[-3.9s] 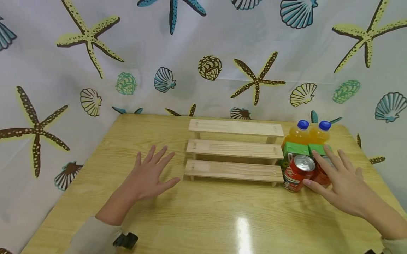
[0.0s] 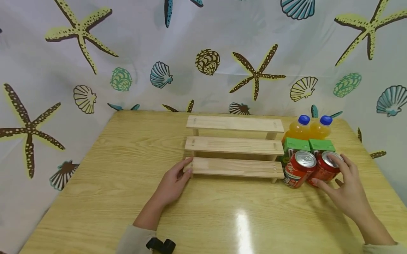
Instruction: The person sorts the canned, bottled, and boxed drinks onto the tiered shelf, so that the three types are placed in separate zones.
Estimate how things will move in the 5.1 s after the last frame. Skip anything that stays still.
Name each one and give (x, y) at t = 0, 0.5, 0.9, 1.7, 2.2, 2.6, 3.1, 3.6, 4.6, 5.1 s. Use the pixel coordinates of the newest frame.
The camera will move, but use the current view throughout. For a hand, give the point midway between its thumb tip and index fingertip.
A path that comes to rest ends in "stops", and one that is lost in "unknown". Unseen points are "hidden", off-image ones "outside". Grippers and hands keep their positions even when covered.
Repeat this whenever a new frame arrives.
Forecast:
red soda can: (324, 168) (324, 168) (325, 168) (325, 169) (326, 168) (327, 168) (332, 165) (338, 162) (343, 150) (342, 145)
right hand: (298, 163) (299, 161) (300, 160) (300, 159) (301, 159) (302, 159) (310, 156) (316, 152) (323, 141) (322, 136)

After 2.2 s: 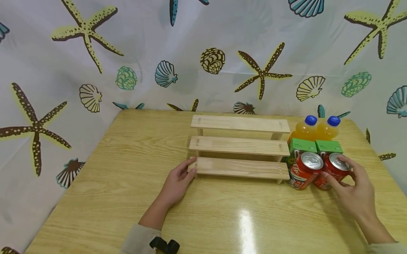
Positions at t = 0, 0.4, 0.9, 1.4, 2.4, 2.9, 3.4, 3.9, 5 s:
red soda can: (333, 170) (335, 170) (341, 167) (346, 164) (352, 152) (351, 147) (350, 142) (343, 141) (327, 135)
right hand: (307, 160) (309, 160) (316, 157) (323, 154) (331, 142) (329, 137) (327, 133) (319, 131) (305, 126)

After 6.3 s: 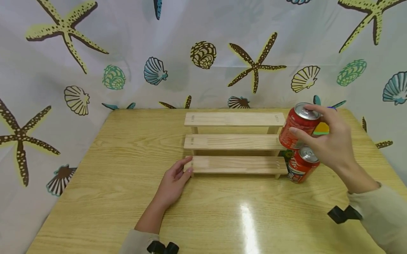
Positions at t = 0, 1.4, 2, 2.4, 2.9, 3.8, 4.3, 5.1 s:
red soda can: (300, 126) (277, 124) (267, 122) (260, 121) (252, 118) (237, 114) (230, 111) (217, 108)
right hand: (278, 120) (257, 117) (248, 115) (242, 114) (234, 111) (220, 107) (211, 105) (199, 103)

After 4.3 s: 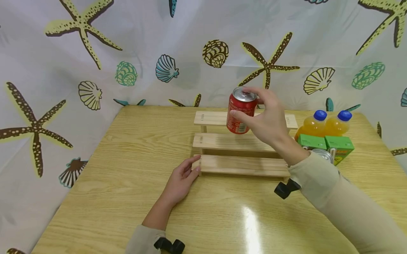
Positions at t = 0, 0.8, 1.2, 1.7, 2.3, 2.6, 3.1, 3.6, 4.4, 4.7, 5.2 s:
red soda can: (241, 111) (228, 108) (225, 107) (222, 103) (219, 102) stops
right hand: (223, 104) (211, 101) (208, 101) (205, 97) (201, 95) (201, 94) (199, 95) (199, 95) (202, 96) (205, 97) (207, 99)

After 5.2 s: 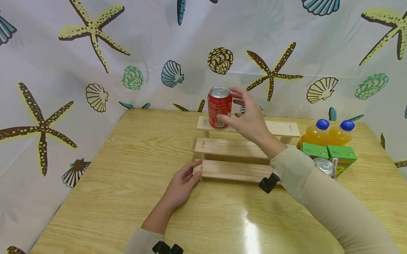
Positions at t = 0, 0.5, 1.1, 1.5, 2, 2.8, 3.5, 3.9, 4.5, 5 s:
right hand: (210, 105) (214, 108) (217, 111) (220, 113) (224, 116) (228, 120) (234, 124) (237, 126) (242, 130) (247, 132)

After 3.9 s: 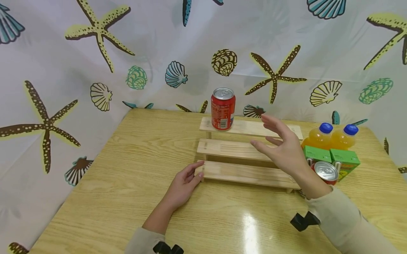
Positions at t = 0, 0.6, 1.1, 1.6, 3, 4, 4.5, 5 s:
right hand: (240, 128) (245, 132) (249, 134) (256, 136) (269, 147) (283, 155) (293, 159) (299, 162)

